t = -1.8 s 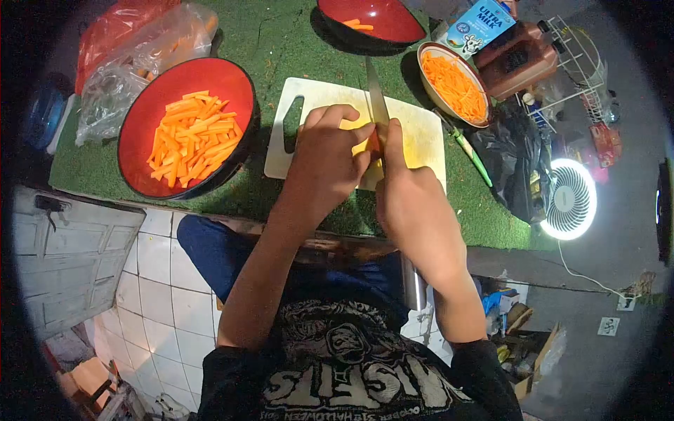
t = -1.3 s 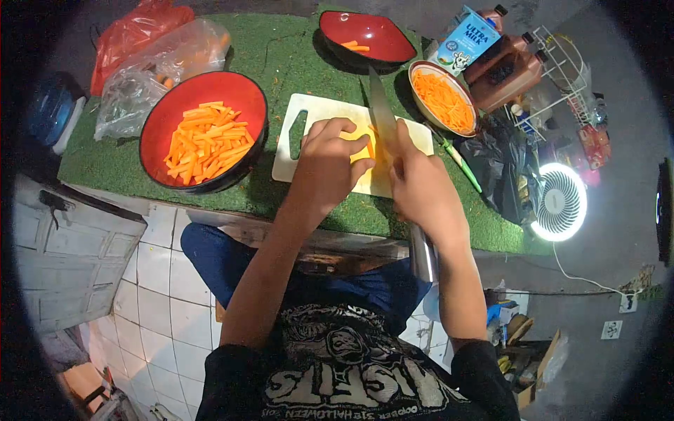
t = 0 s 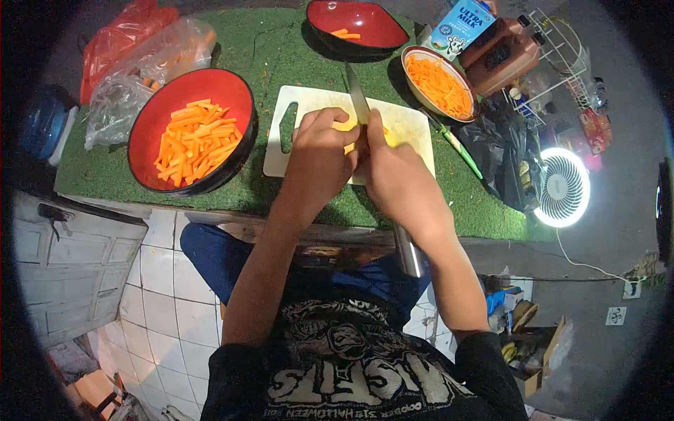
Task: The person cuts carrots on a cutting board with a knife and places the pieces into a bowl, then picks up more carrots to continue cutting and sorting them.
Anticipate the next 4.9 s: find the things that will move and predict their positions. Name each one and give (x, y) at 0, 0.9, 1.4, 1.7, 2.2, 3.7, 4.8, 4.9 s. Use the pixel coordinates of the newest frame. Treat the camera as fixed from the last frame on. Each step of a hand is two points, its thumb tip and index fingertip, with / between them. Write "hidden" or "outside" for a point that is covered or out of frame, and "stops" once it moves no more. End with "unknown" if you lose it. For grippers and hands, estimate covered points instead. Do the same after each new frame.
large steel chef's knife: (370, 141) (444, 164) (453, 171) (450, 171) (433, 162) (260, 77) (386, 28) (420, 23)
carrot piece cut into thin sticks: (356, 145) (374, 146) (386, 147) (392, 141) (236, 64) hidden hidden hidden
left hand: (351, 155)/(359, 132) (365, 142)/(386, 125) (376, 143)/(380, 137) (380, 140)/(380, 131) (220, 77)/(220, 67) (210, 113)/(245, 62) (162, 112)/(171, 86) (161, 108)/(169, 84)
right hand: (376, 162)/(383, 117) (459, 198)/(454, 154) (466, 202)/(460, 161) (463, 203)/(458, 160) (453, 200)/(446, 155) (288, 109)/(273, 87) (408, 59)/(402, 39) (431, 50)/(422, 33)

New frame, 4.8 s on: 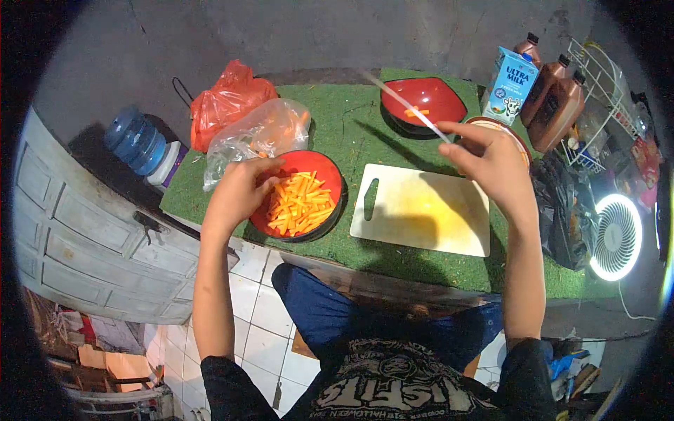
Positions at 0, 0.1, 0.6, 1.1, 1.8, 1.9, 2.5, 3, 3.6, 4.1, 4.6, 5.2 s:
large steel chef's knife: (430, 124) (457, 112) (493, 115) (498, 115) (505, 116) (505, 119) (490, 166) (453, 214) (440, 214) (436, 212) (448, 198) (458, 217)
short orange carrot piece: (411, 111) (411, 111) (411, 111) (423, 115) (463, 151) (458, 159) (427, 205) (429, 203) (426, 202) (425, 203) (429, 206) hidden
left hand: (274, 181)/(280, 162) (273, 177)/(278, 160) (407, 109)/(410, 102) (419, 122)/(414, 118) (469, 158)/(462, 150) (464, 200)/(459, 191) (421, 199)/(423, 192) (428, 215)/(428, 192) (430, 214)/(422, 193) (429, 213)/(424, 199) (427, 216)/(424, 198) (435, 223)/(460, 203)
right hand: (446, 150)/(445, 130) (467, 136)/(463, 119) (505, 130)/(492, 122) (510, 131)/(497, 120) (516, 129)/(503, 122) (513, 129)/(503, 119) (497, 177)/(490, 165) (458, 236)/(465, 202) (445, 243)/(455, 201) (441, 247)/(444, 202) (451, 218)/(458, 188) (452, 263)/(453, 224)

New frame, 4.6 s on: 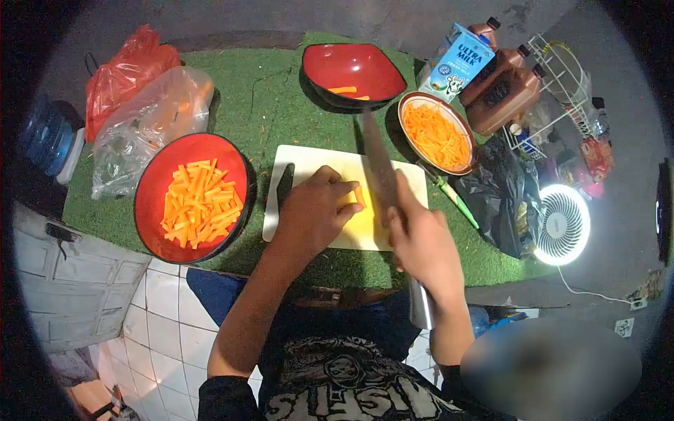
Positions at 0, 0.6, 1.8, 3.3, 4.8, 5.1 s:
large steel chef's knife: (385, 189) (400, 215) (420, 230) (390, 215) (387, 214) (381, 213)
short orange carrot piece: (359, 197) hidden (393, 219) (388, 215) (370, 220) (365, 221)
left hand: (358, 210)/(352, 187) (371, 222)/(403, 199) (378, 226)/(380, 200) (373, 227)/(369, 206) stops
right hand: (391, 215)/(397, 176) (394, 268)/(395, 224) (427, 266)/(439, 215) (392, 248)/(407, 199) (386, 250)/(408, 199) (383, 242)/(400, 194)

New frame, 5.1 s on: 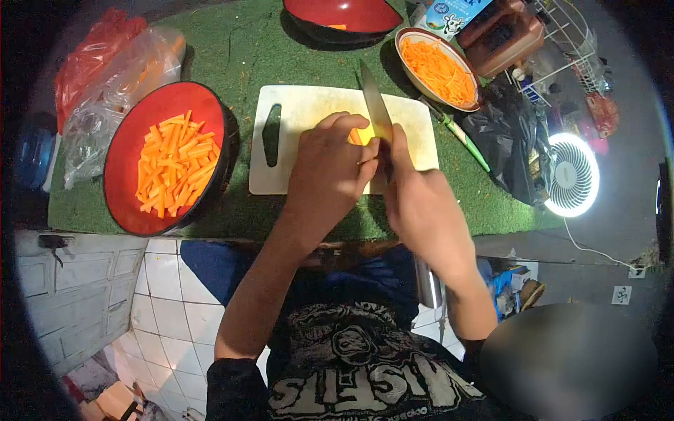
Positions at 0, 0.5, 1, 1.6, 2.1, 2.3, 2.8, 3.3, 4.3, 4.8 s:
large steel chef's knife: (386, 149) (447, 152) (437, 137) (221, 104) (230, 64) (303, 34) (396, 146) (394, 157) (379, 126) (375, 135)
short orange carrot piece: (374, 149) (369, 144) (369, 144) (369, 144) (369, 144) (369, 144) (364, 134) (372, 133) (372, 128) (365, 128)
left hand: (375, 164)/(374, 149) (374, 163)/(385, 142) (284, 150)/(297, 129) (175, 164)/(187, 73) (115, 189)/(109, 148) (136, 165)/(136, 120) (360, 144)/(353, 119) (356, 148)/(350, 125) stops
right hand: (391, 184)/(407, 127) (452, 191)/(467, 133) (449, 190)/(460, 117) (254, 138)/(224, 113) (288, 91)/(264, 71) (375, 90)/(329, 30) (415, 186)/(409, 130) (392, 194)/(408, 133) (388, 175)/(394, 111) (388, 187)/(388, 113)

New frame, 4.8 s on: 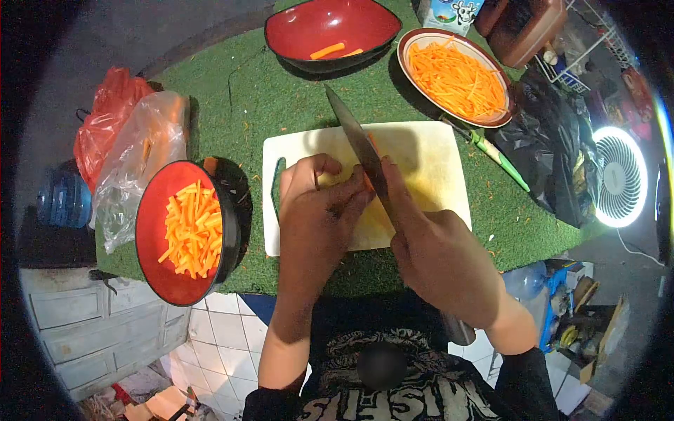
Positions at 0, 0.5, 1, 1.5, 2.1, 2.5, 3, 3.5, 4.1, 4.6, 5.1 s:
large steel chef's knife: (381, 187) (384, 185) (374, 191) (368, 189) (403, 239) (483, 268) (394, 249) (207, 233) outside (529, 54) (568, 62)
short orange carrot piece: (368, 183) (364, 188) (361, 187) (358, 187) (360, 188) (364, 196) (154, 252) hidden hidden hidden hidden
thin carrot sliver: (374, 144) (374, 144) (374, 144) (374, 144) (374, 144) (374, 144) (374, 144) (374, 144) (374, 144) (391, 138) hidden
left hand: (363, 195)/(358, 177) (362, 194)/(358, 175) (361, 193)/(356, 181) (361, 198)/(359, 181) (366, 195)/(354, 172) (363, 194)/(360, 177) (162, 239)/(158, 227) (197, 259)/(181, 204) (194, 243)/(179, 206) (396, 143)/(391, 137) outside
right hand: (401, 243)/(393, 160) (400, 226)/(390, 153) (404, 237)/(393, 163) (402, 243)/(385, 166) (435, 299)/(418, 226) (500, 326)/(504, 257) (432, 309)/(397, 272) (273, 278)/(203, 247) (433, 80)/outside (542, 78)/(517, 24) (580, 87)/(562, 46)

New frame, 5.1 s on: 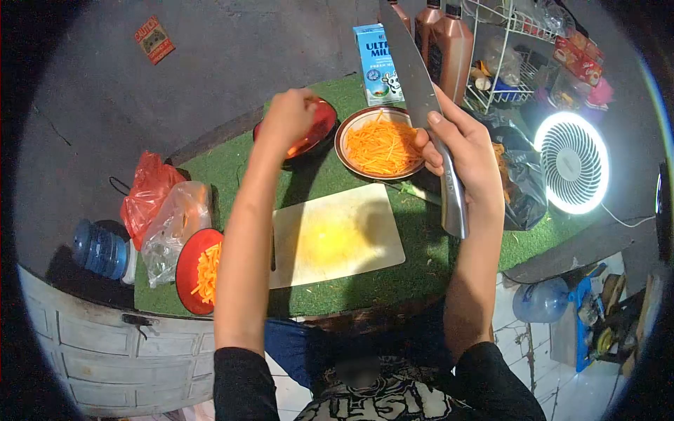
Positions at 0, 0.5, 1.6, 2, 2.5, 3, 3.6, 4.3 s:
large steel chef's knife: (422, 100) (418, 103) (379, 136) (353, 243) (350, 257) (348, 257) (348, 255) (369, 230)
long orange carrot piece: (294, 149) hidden (339, 251) (333, 245) (332, 242) (334, 244) (336, 248) (316, 248)
left hand: (312, 105)/(314, 97) (301, 143)/(301, 143) (336, 249)/(343, 231) (336, 251)/(328, 233) (342, 252)/(331, 234) (341, 250)/(335, 237) (347, 257)/(336, 237) (331, 257)/(314, 219)
right hand: (430, 116)/(423, 87) (425, 118)/(420, 91) (387, 146)/(379, 108) (374, 281)/(361, 221) (368, 289)/(358, 239) (367, 297)/(347, 241) (358, 279)/(350, 229) (387, 255)/(375, 210)

